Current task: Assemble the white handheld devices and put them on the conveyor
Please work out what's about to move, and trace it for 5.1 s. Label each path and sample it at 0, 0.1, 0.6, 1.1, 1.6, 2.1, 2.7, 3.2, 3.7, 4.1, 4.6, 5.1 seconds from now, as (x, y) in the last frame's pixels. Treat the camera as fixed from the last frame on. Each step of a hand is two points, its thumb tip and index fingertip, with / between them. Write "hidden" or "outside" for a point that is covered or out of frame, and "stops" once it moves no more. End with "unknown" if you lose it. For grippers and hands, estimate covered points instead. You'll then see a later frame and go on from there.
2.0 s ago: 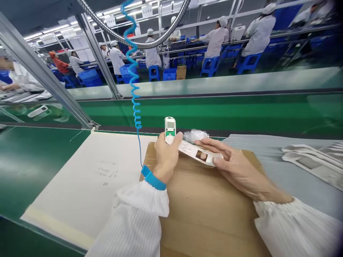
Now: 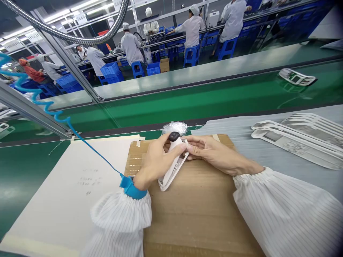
white device body with circuit board: (173, 148) (162, 146) (151, 141) (175, 141) (202, 149) (193, 137) (181, 142) (205, 136) (140, 116) (132, 102) (27, 131) (27, 131)
white front cover with window: (173, 171) (174, 164) (168, 151) (177, 149) (203, 155) (195, 141) (153, 152) (205, 140) (140, 115) (131, 100) (28, 132) (28, 132)
left hand: (184, 144)/(182, 142) (175, 140)/(173, 139) (154, 142)/(151, 139) (182, 147)/(184, 133) (201, 157)/(195, 142) (191, 148)/(181, 139) (193, 143)/(185, 132) (184, 148)/(187, 142) (140, 117)/(140, 115) (141, 115)/(140, 112) (160, 140)/(163, 134) (159, 140)/(162, 136)
right hand: (184, 146)/(174, 142) (185, 144)/(175, 141) (185, 141)/(179, 135) (184, 142)/(180, 131) (210, 119)/(198, 131) (201, 124)/(191, 128) (185, 136)/(184, 138) (208, 129)/(209, 125) (195, 125)/(184, 126) (191, 128)/(185, 127) (188, 131)/(183, 129) (203, 109)/(203, 105)

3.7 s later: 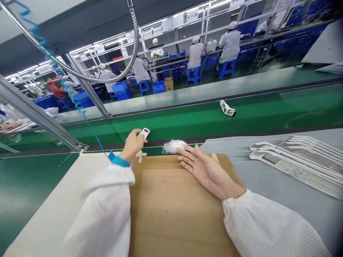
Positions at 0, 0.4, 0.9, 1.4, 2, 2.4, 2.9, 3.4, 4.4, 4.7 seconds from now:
white device body with circuit board: (143, 135) (137, 124) (57, 142) stops
white front cover with window: (144, 134) (137, 122) (57, 142) stops
white device body with circuit board: (227, 109) (227, 109) (227, 109) (227, 109) (175, 117) (150, 171) (139, 169) (122, 160) (126, 162) (116, 158)
left hand: (144, 134)/(144, 132) (145, 132)/(145, 129) (161, 157)/(164, 152) (160, 157)/(163, 153) (159, 156)/(162, 152) (179, 158)/(183, 155) (175, 160)/(178, 157) (166, 153)/(166, 146) (166, 154)/(170, 149) (157, 147)/(159, 144)
right hand: (193, 145)/(183, 145) (190, 147)/(184, 146) (187, 150)/(183, 148) (202, 129)/(202, 125) (193, 111)/(193, 112) (186, 134)/(186, 139) (184, 155)/(187, 162) (164, 142)/(171, 145) (168, 139)/(169, 145) (171, 146)/(173, 152)

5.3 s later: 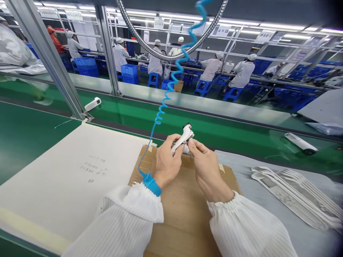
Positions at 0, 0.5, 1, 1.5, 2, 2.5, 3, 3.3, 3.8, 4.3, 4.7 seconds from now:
white device body with circuit board: (182, 139) (184, 140) (162, 136) (163, 136) (176, 139) (176, 140) (177, 144) (177, 138) (190, 151) (193, 154) (212, 172)
white front cover with window: (281, 193) (281, 193) (281, 193) (279, 190) (278, 188) (280, 190) (196, 150) (196, 155) (201, 159) (198, 160) (216, 178)
left hand: (182, 146)/(183, 139) (182, 147)/(185, 140) (163, 141)/(163, 136) (169, 142)/(164, 136) (182, 145)/(178, 136) (184, 146)/(179, 138) (196, 154)/(186, 151) (182, 142)/(184, 142) (198, 158)/(195, 148) (202, 162)/(201, 152) (216, 186)/(201, 171)
right hand: (188, 138)/(186, 141) (189, 136)/(189, 140) (188, 141)/(187, 147) (246, 164)/(244, 165) (262, 176)/(268, 185) (263, 174)/(270, 177) (201, 151)/(202, 141) (205, 153)/(201, 143) (205, 154)/(201, 146) (218, 148)/(205, 147) (225, 153)/(224, 160)

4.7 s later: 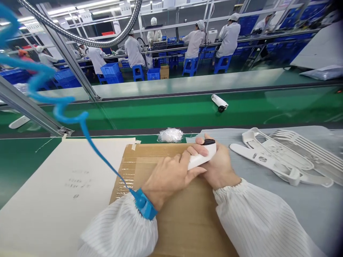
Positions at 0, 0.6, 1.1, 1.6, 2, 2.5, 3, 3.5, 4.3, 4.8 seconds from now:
white device body with circuit board: (200, 154) (176, 146) (183, 147) (133, 114) (112, 117) stops
white front cover with window: (202, 160) (149, 156) (184, 147) (134, 113) (112, 116) stops
white device body with circuit board: (219, 103) (219, 103) (219, 103) (219, 103) (219, 103) (219, 103) (172, 105) (166, 105) (159, 150) (133, 134)
left hand: (199, 170)/(186, 157) (185, 149)/(180, 138) (176, 147)/(178, 152) (135, 119)/(131, 112) (146, 141)/(145, 136) (150, 141)/(151, 139) (148, 143)/(151, 139) (156, 139)/(154, 132) (166, 147)/(170, 147) (146, 133)/(152, 138)
right hand: (204, 132)/(201, 141) (178, 143)/(178, 143) (194, 128)/(186, 135) (189, 132)/(184, 133) (209, 138)/(207, 136) (255, 164)/(257, 157) (180, 114)/(174, 110) (183, 88)/(181, 98) (186, 137)/(187, 143) (185, 135)/(186, 136)

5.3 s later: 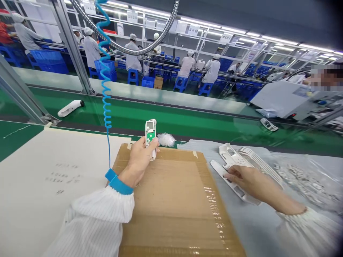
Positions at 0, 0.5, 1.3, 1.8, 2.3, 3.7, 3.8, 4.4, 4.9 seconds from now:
white device body with circuit board: (151, 136) (154, 137) (151, 139) (150, 140) (164, 146) (154, 144) (152, 145) stops
white front cover with window: hidden (232, 189) (235, 193) (172, 180) (175, 185) (173, 182) stops
small white button piece: hidden (230, 167) (232, 177) hidden hidden (174, 180) (174, 179) (178, 175) (176, 175)
left hand: (159, 137)/(157, 143) (161, 140)/(158, 142) (161, 141)/(158, 142) (163, 142)/(160, 144) (169, 152)/(164, 148) (166, 149)/(163, 148) stops

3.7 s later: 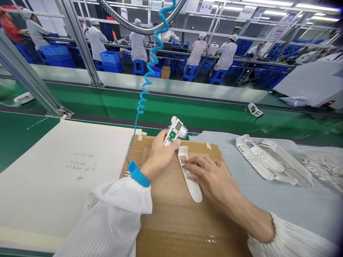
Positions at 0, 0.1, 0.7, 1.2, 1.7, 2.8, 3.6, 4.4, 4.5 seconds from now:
white device body with circuit board: (173, 133) (173, 133) (174, 133) (174, 132) (169, 131) (171, 144) (179, 144) (168, 141) (154, 134)
white front cover with window: (189, 175) (189, 175) (189, 175) (189, 175) (189, 175) (186, 144) (185, 145) (172, 141) (158, 133)
left hand: (179, 140)/(176, 139) (179, 140)/(176, 139) (179, 139)/(175, 138) (179, 139)/(175, 139) (174, 129)/(174, 137) (184, 146)/(184, 139) (188, 146)/(183, 137) (176, 139)/(172, 134) (167, 129)/(162, 126)
right hand: (189, 171)/(182, 169) (189, 171)/(184, 166) (191, 165)/(187, 162) (191, 166)/(188, 163) (181, 146)/(181, 147) (195, 137)/(187, 135) (201, 128)/(195, 132) (199, 129)/(191, 132) (197, 131)/(189, 132)

